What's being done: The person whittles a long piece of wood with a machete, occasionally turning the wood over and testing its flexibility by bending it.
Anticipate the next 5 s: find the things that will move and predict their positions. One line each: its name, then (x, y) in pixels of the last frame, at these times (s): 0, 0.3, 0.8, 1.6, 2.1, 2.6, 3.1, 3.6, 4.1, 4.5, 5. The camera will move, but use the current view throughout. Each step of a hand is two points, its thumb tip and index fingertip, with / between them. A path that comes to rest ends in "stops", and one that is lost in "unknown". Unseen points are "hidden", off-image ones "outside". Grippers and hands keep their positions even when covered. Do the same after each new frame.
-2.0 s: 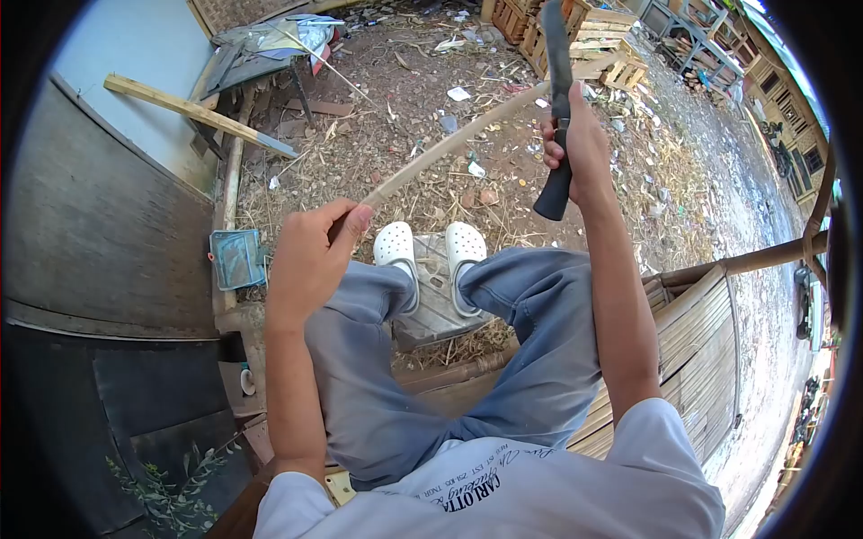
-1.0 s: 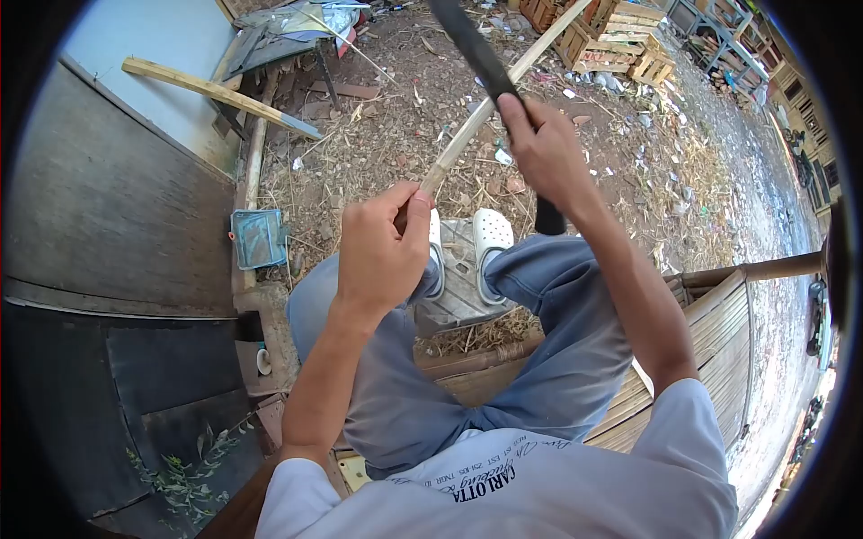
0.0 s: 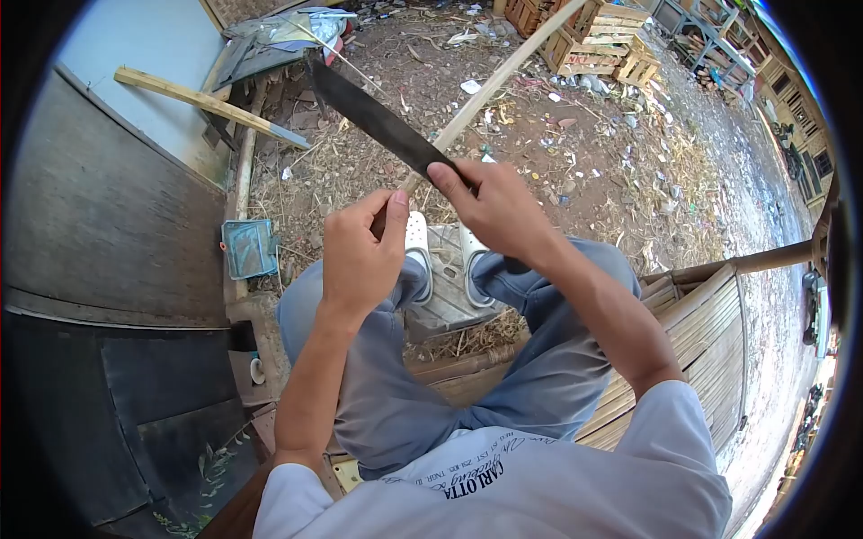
black-handled machete: (421, 155) (424, 152) (508, 50) (479, 111) (448, 116) (366, 193) (390, 154) (404, 141) (432, 110) (369, 194) (374, 197)
long thin wooden strip: (461, 120) (455, 120) (448, 112) (429, 116) (413, 115) (419, 123) (420, 109) (432, 134) (426, 151) (425, 158) (417, 166)
left hand: (403, 187)/(402, 212) (399, 187)/(402, 204) (390, 187)/(388, 207) (405, 191)/(412, 183) (393, 181)/(405, 170) (389, 202)/(404, 207) (391, 204)/(400, 210) (394, 235)/(399, 241) (410, 209)/(427, 225) (406, 211)/(411, 236) (402, 218)/(410, 243)
right hand: (437, 160)/(451, 175) (438, 167)/(451, 181) (501, 65)/(500, 95) (484, 122)/(468, 133) (458, 118)/(448, 143) (410, 210)/(442, 208) (423, 181)/(463, 182) (440, 171)/(471, 182) (447, 121)/(424, 153) (416, 214)/(420, 151) (414, 213)/(432, 161)

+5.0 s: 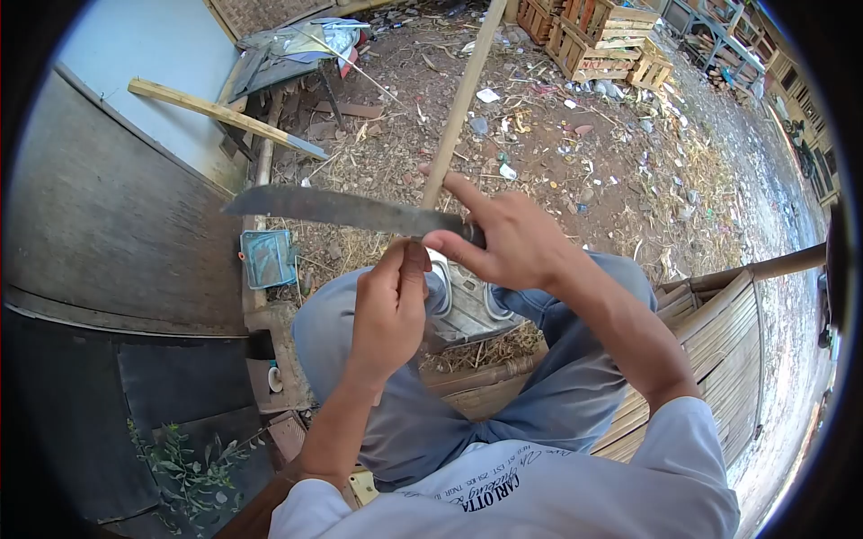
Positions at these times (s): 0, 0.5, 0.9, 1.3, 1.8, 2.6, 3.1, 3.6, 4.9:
black-handled machete: (391, 218) (403, 194) (410, 162) (372, 285) (424, 151) (464, 151) (394, 251) (380, 279) (421, 195)
long thin wooden strip: (434, 186) (425, 184) (427, 202) (416, 223) (415, 261) (415, 249) (411, 273) (395, 291) (400, 301)
left hand: (419, 239)/(428, 263) (407, 236)/(422, 261) (408, 257)/(422, 279) (397, 292)/(410, 303) (403, 347)/(416, 358) (387, 305)/(388, 329) (415, 272)/(412, 289) (397, 292)/(397, 296) (416, 231)/(428, 258)
right hand: (431, 235)/(449, 179) (440, 215)/(450, 191) (443, 196)/(467, 194) (407, 296)/(452, 272) (450, 183)/(483, 212) (433, 193)/(446, 201) (455, 259)/(464, 250) (433, 293)/(445, 280) (417, 242)/(428, 234)

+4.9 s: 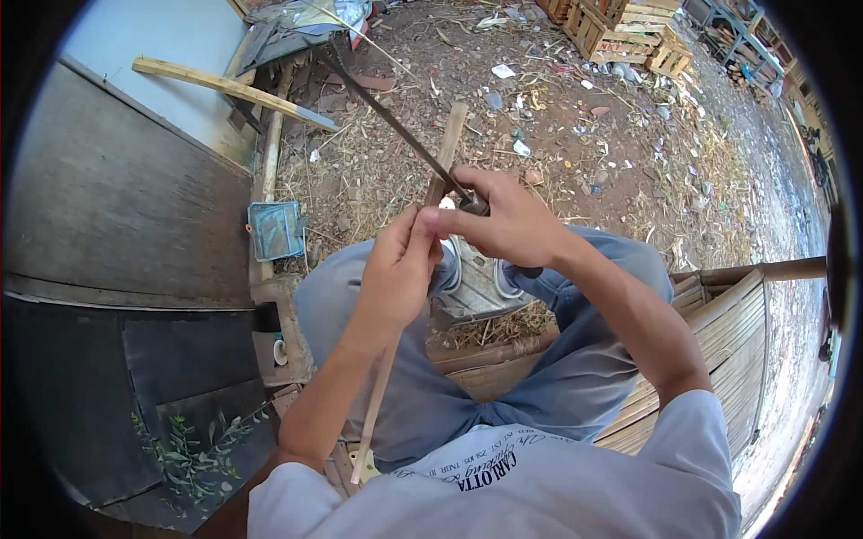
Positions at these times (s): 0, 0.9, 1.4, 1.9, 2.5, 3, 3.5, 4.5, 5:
black-handled machete: (434, 164) (425, 171) (439, 157) (393, 269) (529, 113) (492, 136) (467, 148) (532, 110) (537, 95)
long thin wooden strip: (409, 276) (399, 305) (395, 296) (395, 332) (369, 280) (373, 168) (410, 166) (308, 205) (355, 228)
left hand: (428, 202)/(440, 232) (408, 248)/(406, 284) (391, 251)/(397, 291) (406, 266)/(402, 307) (386, 168)/(398, 199) outside (310, 64)/(336, 57) (192, 240)/(203, 221) (393, 199)/(381, 197)
right hand: (429, 214)/(441, 206) (478, 218)/(486, 214) (480, 186)/(490, 185) (461, 273)/(468, 257) (492, 120)/(532, 161) (449, 152)/(479, 181) (434, 192)/(441, 193) (501, 145)/(504, 153) (498, 140)/(502, 126)

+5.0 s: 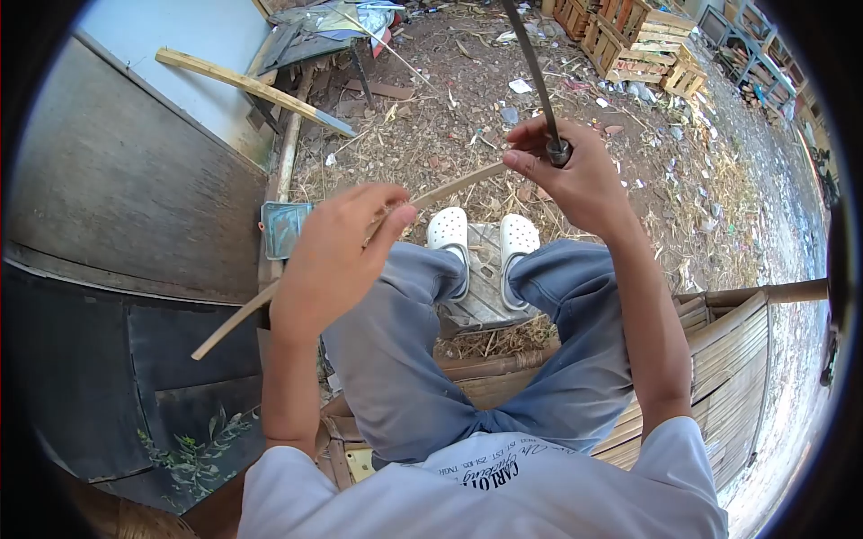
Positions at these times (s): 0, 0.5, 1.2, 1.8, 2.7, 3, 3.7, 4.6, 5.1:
black-handled machete: (547, 110) (430, 185) (414, 185) (413, 214) (507, 153) (425, 201) (407, 222) (519, 178) (413, 222)
long thin wooden strip: (371, 226) (406, 225) (382, 242) (413, 254) (424, 266) (429, 245) (416, 242) (412, 272) (414, 270)
left hand: (409, 201)/(396, 199) (428, 188)/(440, 208) (406, 194)/(411, 211) (431, 226)/(433, 233) (452, 227)/(456, 238) (441, 210)/(451, 232) (429, 223)/(437, 247) (425, 240)/(436, 256) (432, 244)/(422, 233)
right hand: (509, 151)/(514, 138) (473, 225)/(486, 221) (462, 200)/(475, 195) (457, 243)/(471, 241) (502, 165)/(517, 177) (476, 233)/(488, 230) (470, 240)/(480, 233) (498, 185)/(512, 192) (470, 239)/(481, 233)

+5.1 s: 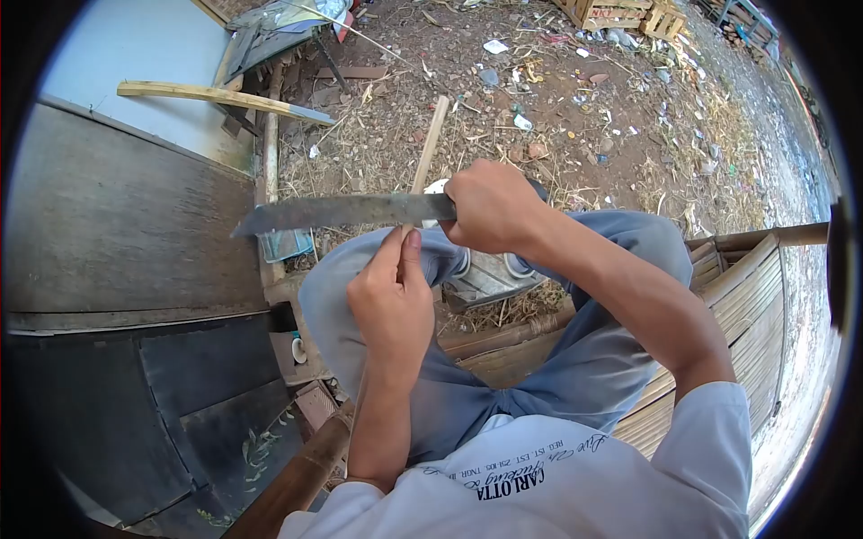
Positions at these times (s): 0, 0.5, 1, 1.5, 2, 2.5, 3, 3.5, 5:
black-handled machete: (391, 209) (555, 43) (598, 42) (700, 154) (678, 250) (689, 256) (653, 269) (706, 259) (740, 55)
long thin wooden strip: (398, 263) (383, 280) (366, 163) (433, 186) (441, 247) (464, 274) (494, 273) (500, 309) (465, 64)
left hand: (412, 231)/(400, 220) (400, 254)/(414, 252) (354, 185)/(347, 156) (240, 276)/(238, 266) (280, 305)/(270, 298) (277, 321)/(270, 304) (323, 316)/(309, 293) (248, 308)/(242, 289) (218, 128)/(226, 108)
right hand: (456, 217)/(468, 208) (523, 64)/(551, 91) (543, 48)/(556, 71) (695, 128)/(690, 134) (672, 229)/(664, 224) (686, 234)/(681, 230) (651, 241)/(651, 251) (706, 241)/(697, 236) (716, 6)/(700, 9)

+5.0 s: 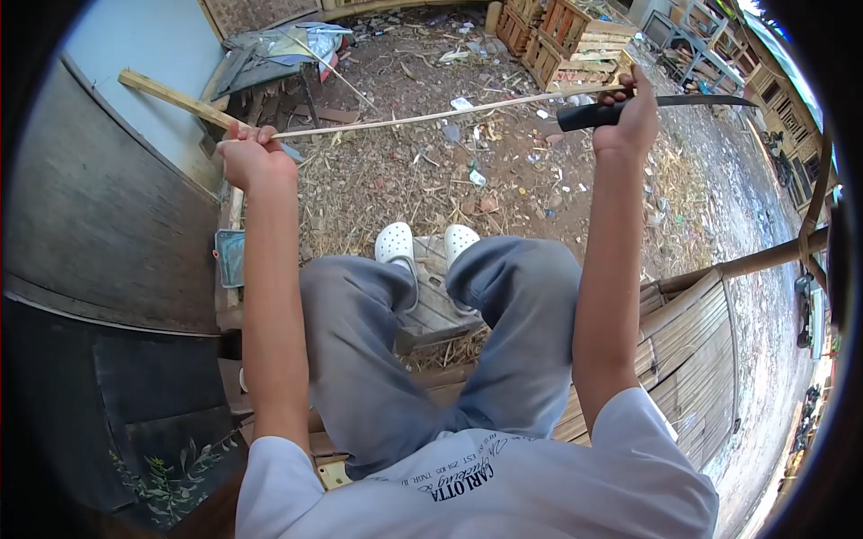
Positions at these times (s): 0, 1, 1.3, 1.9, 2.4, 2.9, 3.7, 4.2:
black-handled machete: (658, 102) (531, 98) (525, 102) (569, 108) (690, 222) (680, 284) (543, 235) (609, 346)
long thin wooden strip: (431, 116) (387, 171) (383, 176) (385, 129) (540, 237) (541, 319) (497, 319) (450, 287)
left hand: (224, 135)/(236, 118) (239, 114)/(243, 100) (253, 105)/(254, 91) (216, 135)/(221, 125) (283, 284)/(283, 267) (445, 371)/(421, 364) (463, 375)/(450, 398) (414, 369)/(421, 388)
right hand: (641, 65)/(628, 70) (508, 98)/(505, 97) (507, 103)/(503, 102) (537, 90)/(533, 91) (655, 208)/(651, 198) (665, 266)/(661, 261) (558, 268)/(560, 268) (594, 372)/(607, 363)

